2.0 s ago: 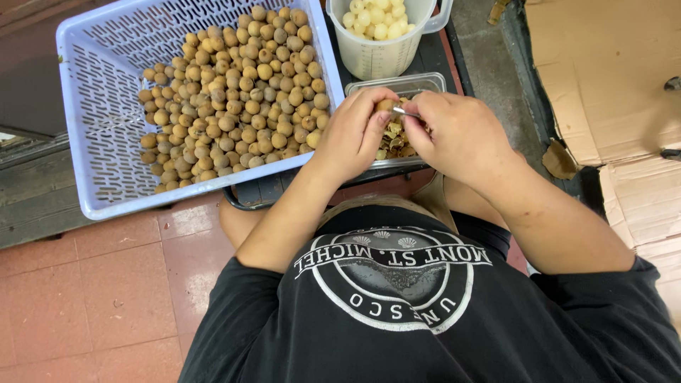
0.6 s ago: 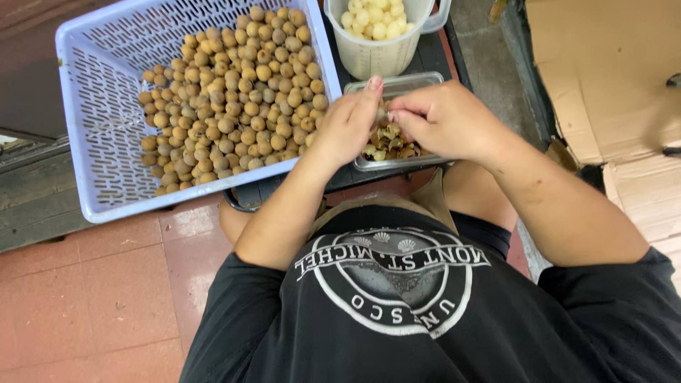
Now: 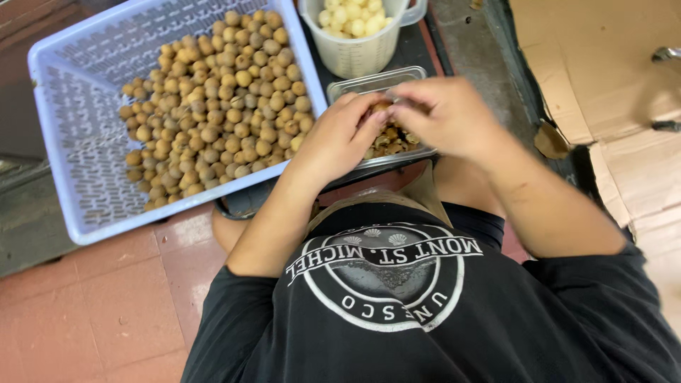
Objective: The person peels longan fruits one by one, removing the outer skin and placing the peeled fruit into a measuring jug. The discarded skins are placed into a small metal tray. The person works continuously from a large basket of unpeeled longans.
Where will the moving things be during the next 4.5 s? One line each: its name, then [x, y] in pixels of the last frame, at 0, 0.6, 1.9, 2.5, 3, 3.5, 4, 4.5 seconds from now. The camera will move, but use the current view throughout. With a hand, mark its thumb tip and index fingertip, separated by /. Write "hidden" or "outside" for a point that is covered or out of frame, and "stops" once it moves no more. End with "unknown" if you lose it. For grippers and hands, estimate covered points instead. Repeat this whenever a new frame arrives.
small metal pitting knife: [396, 99] [394, 130] [409, 108] [400, 117] [397, 118] [394, 119] [391, 119] [388, 123]
longan fruit: [381, 106] hidden [381, 114] [370, 107] [363, 118] [365, 119] [373, 110] [367, 115]
left hand: [381, 114]/[383, 97] [387, 129]/[393, 117] [370, 116]/[382, 96] [363, 118]/[364, 98] [367, 127]/[360, 115] [356, 119]/[355, 93] [370, 121]/[378, 98] [355, 118]/[366, 102]
right hand: [396, 111]/[390, 96] [394, 135]/[400, 128] [394, 115]/[396, 106] [403, 119]/[390, 98] [401, 131]/[363, 111] [389, 130]/[365, 109] [395, 117]/[374, 91] [388, 126]/[369, 99]

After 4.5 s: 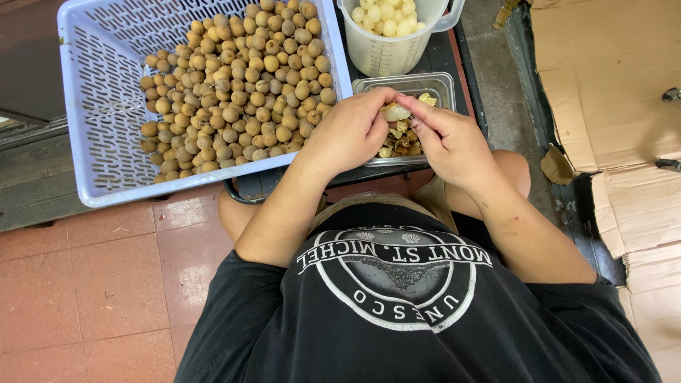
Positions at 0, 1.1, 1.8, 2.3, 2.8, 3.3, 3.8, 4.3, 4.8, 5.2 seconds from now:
small metal pitting knife: [415, 122] [417, 112] [429, 117] [436, 120] [459, 127] [411, 149] [388, 129] [393, 131] [406, 126] [415, 123]
longan fruit: hidden hidden hidden hidden hidden [213, 70] [368, 111] [374, 114] [379, 110] [396, 138]
left hand: [383, 114]/[396, 99] [382, 117]/[387, 108] [188, 40]/[176, 23] [253, 69]/[218, 53] [196, 69]/[194, 61] [206, 62]/[220, 54] [356, 114]/[374, 96] [370, 121]/[382, 104] [379, 110]/[388, 101] [390, 146]/[407, 132]
right hand: [414, 125]/[399, 96] [420, 114]/[406, 85] [443, 88]/[438, 48] [441, 131]/[435, 96] [463, 141]/[456, 105] [416, 154]/[405, 142] [398, 138]/[377, 101] [403, 135]/[382, 108] [402, 126]/[385, 101] [423, 129]/[414, 112]

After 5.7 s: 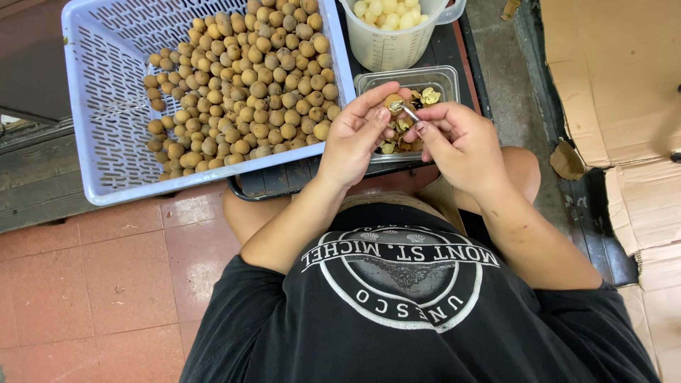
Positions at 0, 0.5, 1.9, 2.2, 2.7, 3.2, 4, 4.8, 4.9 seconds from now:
small metal pitting knife: [411, 113] [406, 109] [408, 109] [399, 118] [401, 118] [400, 117] [396, 109] [411, 112] [411, 110]
left hand: [385, 113]/[395, 86] [384, 114]/[389, 86] [400, 105]/[402, 97] [394, 83]/[388, 129] [395, 85]/[384, 126] [385, 83]/[386, 119] [381, 75]/[385, 117] [391, 115]/[401, 82] [390, 115]/[400, 85]
right hand: [422, 129]/[417, 118] [414, 124]/[411, 114] [415, 119]/[425, 118] [410, 130]/[418, 129] [410, 122]/[415, 121] [406, 115]/[401, 133] [403, 105]/[401, 125] [411, 114]/[405, 97] [410, 111]/[406, 98]

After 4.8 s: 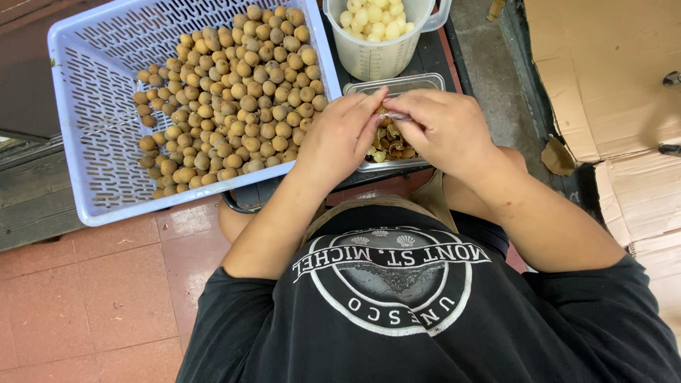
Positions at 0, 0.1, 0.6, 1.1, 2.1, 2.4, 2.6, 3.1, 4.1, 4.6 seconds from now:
small metal pitting knife: [397, 116] [397, 115] [422, 92] [407, 104] [405, 117] [409, 113] [427, 102] [422, 123] [411, 123] [416, 111]
longan fruit: [381, 110] [381, 111] [382, 110] [384, 108] [388, 120] [389, 121] [388, 114] [387, 118] [387, 124] [384, 135]
left hand: [377, 120]/[385, 87] [377, 120]/[384, 91] [372, 110]/[380, 94] [379, 115]/[383, 92] [383, 125]/[387, 109] [381, 127]/[382, 113] [380, 116]/[381, 100] [393, 117]/[398, 108] [392, 131]/[395, 99] [394, 144]/[399, 109]
right hand: [397, 118]/[390, 102] [396, 116]/[391, 103] [398, 105]/[396, 104] [397, 108]/[399, 99] [401, 121]/[400, 109] [402, 113]/[402, 109] [402, 105]/[400, 105] [406, 112]/[411, 109] [405, 135]/[397, 115] [414, 120]/[414, 107]

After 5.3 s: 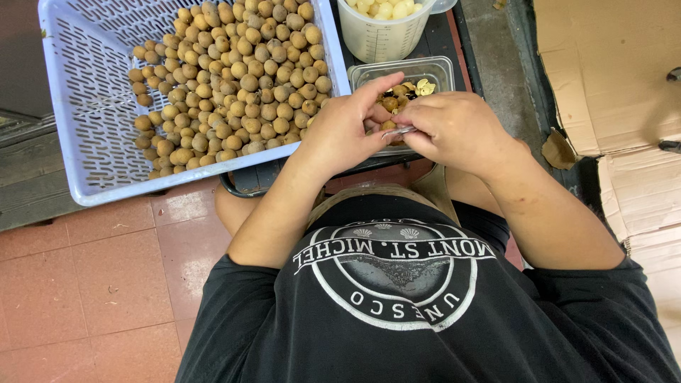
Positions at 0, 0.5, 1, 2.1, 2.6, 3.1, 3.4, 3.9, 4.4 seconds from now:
small metal pitting knife: [401, 130] [406, 123] [408, 111] [404, 119] [417, 112] [411, 114] [416, 113] [412, 108] [420, 96]
longan fruit: [388, 127] [388, 130] [387, 110] [387, 121] [400, 109] [390, 117] [395, 119] [396, 113] [405, 106]
left hand: [397, 137]/[401, 73] [393, 141]/[402, 78] [388, 121]/[392, 73] [392, 130]/[400, 86] [402, 118]/[398, 92] [398, 123]/[401, 76] [399, 129]/[409, 91] [411, 122]/[400, 99] [397, 105]/[398, 90]
right hand: [408, 134]/[404, 124] [412, 124]/[412, 113] [401, 123]/[397, 103] [406, 124]/[407, 114] [413, 113]/[422, 106] [409, 118]/[406, 104] [412, 120]/[412, 112] [407, 119]/[415, 108] [413, 102]/[424, 104]

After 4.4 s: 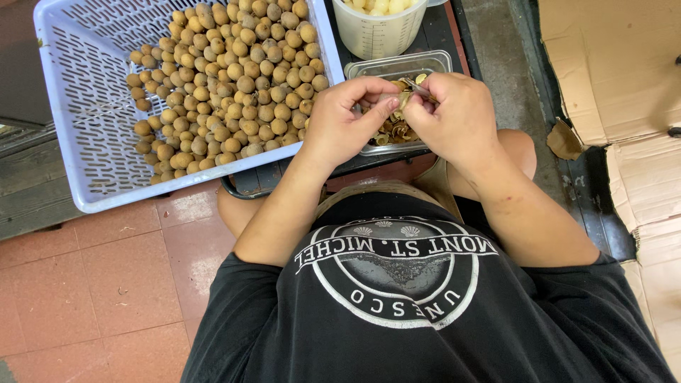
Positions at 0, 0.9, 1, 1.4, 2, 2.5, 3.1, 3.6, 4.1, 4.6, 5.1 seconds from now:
small metal pitting knife: [419, 90] [423, 100] [428, 99] [424, 108] [403, 114] [410, 114] [408, 123] [411, 106] [414, 90] [418, 115] [413, 103]
longan fruit: hidden hidden hidden hidden [276, 99] [361, 99] [385, 105] [377, 97] [389, 105] [391, 108] [391, 93]
right hand: [411, 97]/[423, 99] [421, 109]/[415, 83] [425, 111]/[418, 82] [412, 119]/[411, 93] [411, 126]/[403, 111] [410, 123]/[396, 88] [418, 126]/[392, 92] [405, 110]/[384, 84] [416, 93]/[405, 80] [434, 126]/[431, 109] [426, 116]/[420, 105]

